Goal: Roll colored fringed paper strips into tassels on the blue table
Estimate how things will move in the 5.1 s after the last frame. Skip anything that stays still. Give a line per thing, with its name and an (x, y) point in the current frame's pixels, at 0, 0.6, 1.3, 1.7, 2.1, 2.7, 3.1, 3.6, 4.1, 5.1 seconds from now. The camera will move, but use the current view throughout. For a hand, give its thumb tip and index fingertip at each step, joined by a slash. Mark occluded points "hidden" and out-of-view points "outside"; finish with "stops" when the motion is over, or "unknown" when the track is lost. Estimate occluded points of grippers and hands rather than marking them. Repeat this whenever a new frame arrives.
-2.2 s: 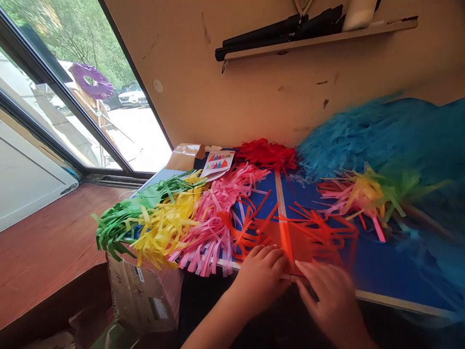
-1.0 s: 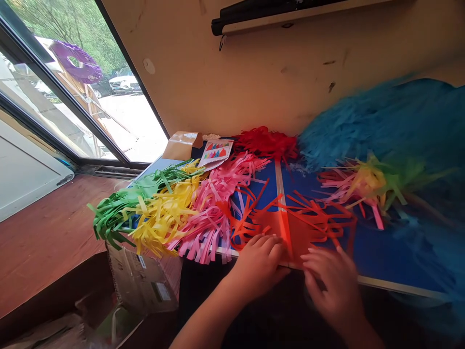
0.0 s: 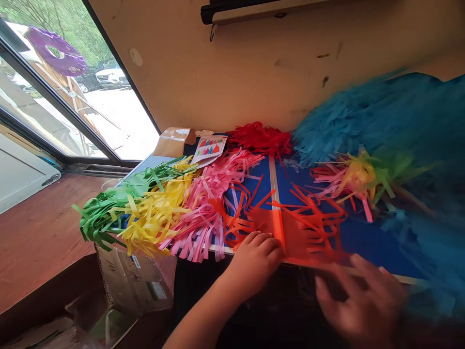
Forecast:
orange fringed paper: (288, 237) (288, 236) (291, 241) (290, 246) (286, 242) (285, 235) (286, 234) (287, 234) (279, 228) (293, 228)
left hand: (281, 258)/(283, 252) (284, 264)/(286, 258) (292, 276)/(291, 260) (279, 254)/(278, 256) (272, 237)/(269, 239) (270, 225)/(265, 228) (270, 225)/(265, 227) (265, 222)/(269, 217) (305, 262)/(309, 237) unknown
right hand: (319, 274)/(326, 262) (302, 267)/(292, 262) (310, 271)/(297, 264) (307, 261)/(304, 265) (304, 237)/(305, 242) (303, 224)/(306, 232) (303, 222)/(306, 231) (308, 221)/(307, 214) (308, 221)/(306, 216) (265, 257)/(259, 230)

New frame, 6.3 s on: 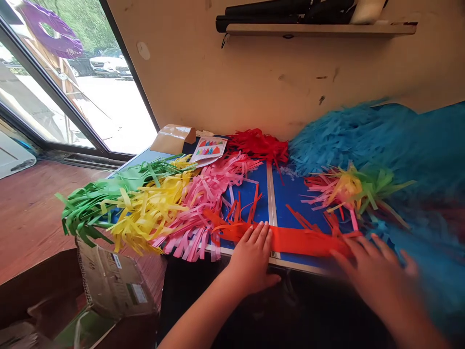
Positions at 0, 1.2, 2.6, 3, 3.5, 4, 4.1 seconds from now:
orange fringed paper: (286, 239) (290, 254) (289, 249) (290, 249) (277, 248) (283, 251) (288, 259)
left hand: (282, 279)/(273, 231) (282, 263)/(277, 259) (280, 248)/(273, 225) (294, 288)/(280, 246) (276, 280)/(272, 243) (277, 259)/(273, 247) (285, 266)/(283, 255)
right hand: (343, 252)/(352, 234) (303, 260)/(298, 265) (312, 240)/(303, 226) (314, 241)/(299, 225) (274, 277)/(280, 243) (295, 265)/(289, 256) (304, 270)/(293, 262)

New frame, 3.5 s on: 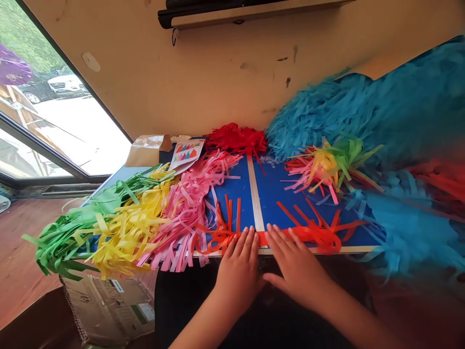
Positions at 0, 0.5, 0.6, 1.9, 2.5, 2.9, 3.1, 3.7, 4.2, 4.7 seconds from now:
orange fringed paper: (264, 238) (269, 241) (274, 247) (277, 242) (280, 239) (262, 239) (285, 236) (281, 237) (288, 248) (288, 241)
left hand: (267, 269)/(259, 235) (264, 249)/(259, 239) (272, 254)/(269, 244) (257, 244)/(256, 247) (249, 240)/(254, 236) (298, 265)/(291, 233) (294, 274)/(277, 234) (270, 265)/(265, 234) (278, 249)/(280, 242) (284, 254)/(287, 241)
right hand: (264, 267)/(266, 233) (282, 251)/(276, 244) (290, 254)/(280, 249) (296, 234)/(297, 240) (312, 223)/(303, 219) (309, 224)/(302, 219) (312, 224)/(305, 221) (296, 258)/(295, 232) (298, 244)/(298, 244) (295, 251)/(290, 246)

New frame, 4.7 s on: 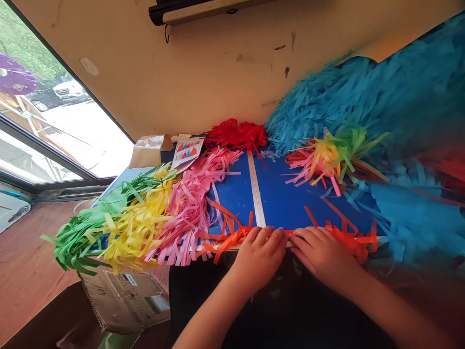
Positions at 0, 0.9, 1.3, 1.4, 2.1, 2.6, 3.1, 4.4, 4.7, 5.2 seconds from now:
orange fringed paper: (288, 235) (281, 239) (279, 238) (277, 237) (283, 237) (278, 236) (289, 235) (282, 235) (278, 235) (291, 233)
left hand: (285, 248)/(287, 235) (269, 247)/(272, 246) (270, 244)/(270, 243) (269, 243)/(269, 241) (266, 241)/(267, 240) (252, 234)/(255, 237) (272, 237)/(272, 239) (257, 237)/(258, 244) (253, 237)/(253, 242) (276, 245)/(283, 222)
right hand: (296, 244)/(291, 240) (290, 243)/(288, 242) (283, 240)/(282, 241) (281, 240)/(280, 239) (302, 230)/(301, 236) (305, 233)/(303, 237) (304, 231)/(305, 236) (304, 225)/(311, 234) (303, 227)/(315, 233) (303, 228)/(314, 222)

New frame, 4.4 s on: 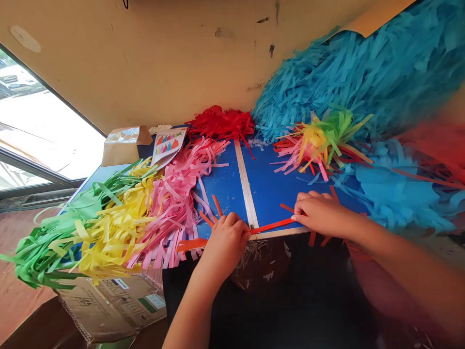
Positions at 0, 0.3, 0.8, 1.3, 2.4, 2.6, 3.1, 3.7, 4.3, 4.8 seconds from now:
orange fringed paper: (272, 226) (268, 226) (281, 223) (277, 223) (218, 235) (222, 259) (297, 303) (278, 306) (235, 255) (276, 242)
left hand: (247, 230)/(248, 237) (243, 231)/(243, 236) (267, 237)/(272, 213) (270, 248)/(264, 221) (272, 233)/(278, 220) (290, 245)/(296, 236) (290, 257)/(301, 251) (284, 254)/(292, 242) (284, 259)/(286, 236) (279, 250)/(279, 233)
right hand: (293, 214)/(300, 222) (292, 215)/(304, 220) (292, 217)/(303, 209) (291, 218)/(305, 212) (291, 222)/(288, 230) (312, 249)/(300, 247) (296, 279)/(291, 280) (278, 259)/(276, 256) (283, 251)/(286, 261) (279, 245)/(278, 256)

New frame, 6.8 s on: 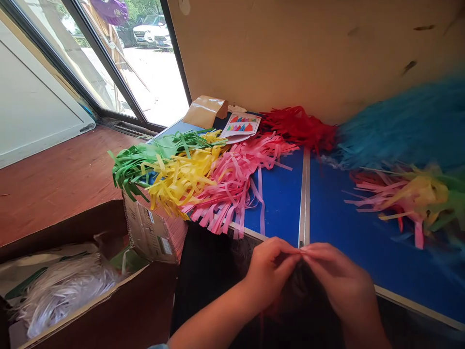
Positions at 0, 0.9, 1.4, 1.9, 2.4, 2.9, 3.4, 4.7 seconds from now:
orange fringed paper: (283, 296) (297, 272) (299, 264) (293, 264) (309, 270) (312, 276) (309, 263) outside
left hand: (300, 255)/(300, 257) (299, 262)/(304, 262) (297, 261)/(301, 264) (299, 260)/(300, 261) (317, 275)/(315, 279) (323, 281)/(318, 287) (327, 294)/(318, 251) (332, 292)/(336, 282)
right hand: (306, 257)/(305, 259) (307, 262)/(307, 260) (306, 263)/(302, 254) (310, 257)/(306, 263) (337, 273)/(332, 277) (341, 274)/(333, 281) (437, 270)/(428, 273) outside

